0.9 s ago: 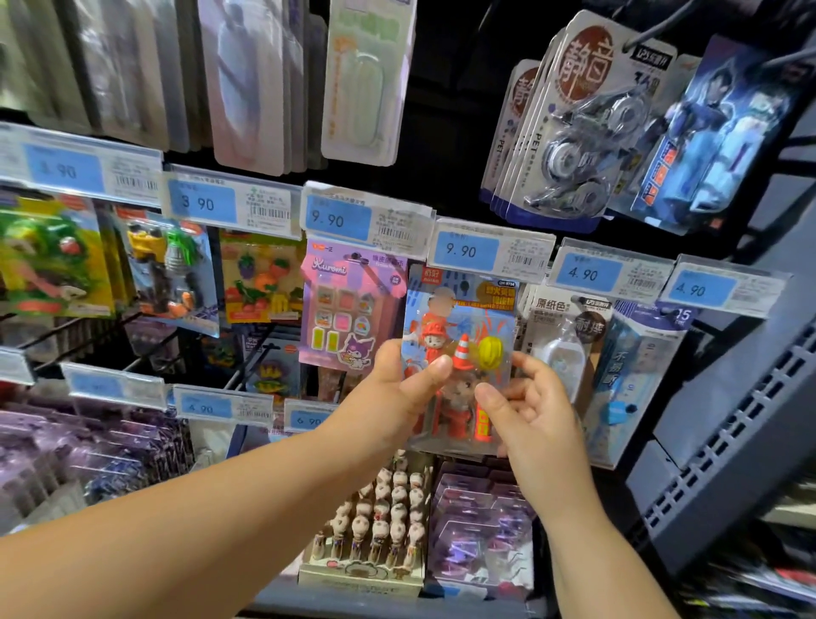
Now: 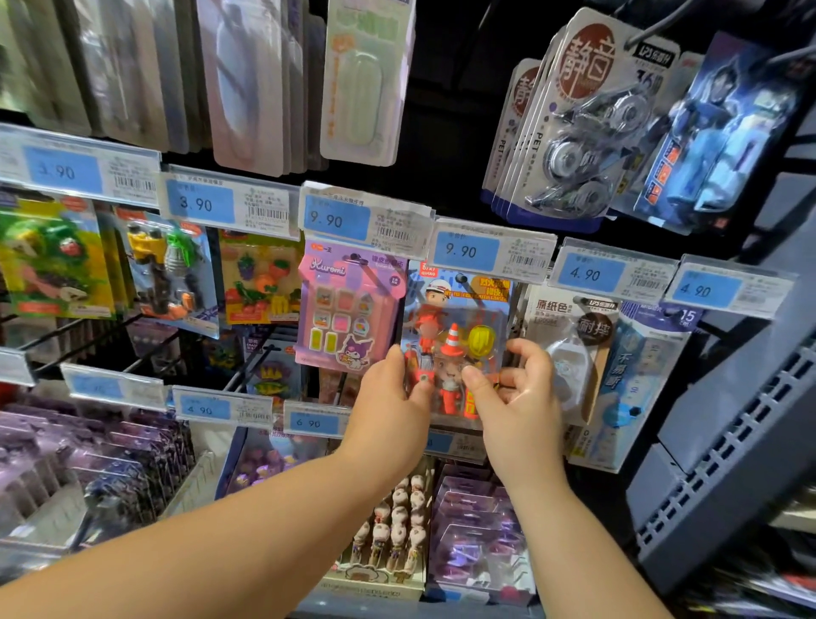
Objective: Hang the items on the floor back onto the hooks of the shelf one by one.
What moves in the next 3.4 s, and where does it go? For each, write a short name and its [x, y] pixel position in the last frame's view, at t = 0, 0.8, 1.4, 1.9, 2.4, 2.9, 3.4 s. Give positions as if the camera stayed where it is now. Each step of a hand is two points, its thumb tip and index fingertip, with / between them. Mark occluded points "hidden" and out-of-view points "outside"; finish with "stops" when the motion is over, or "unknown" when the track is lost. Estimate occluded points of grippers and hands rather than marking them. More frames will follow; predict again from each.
left hand: [429, 371]/[424, 354] [337, 317]/[332, 297] outside outside outside outside unknown
right hand: [464, 368]/[504, 341] [450, 351]/[459, 346] outside outside outside outside outside

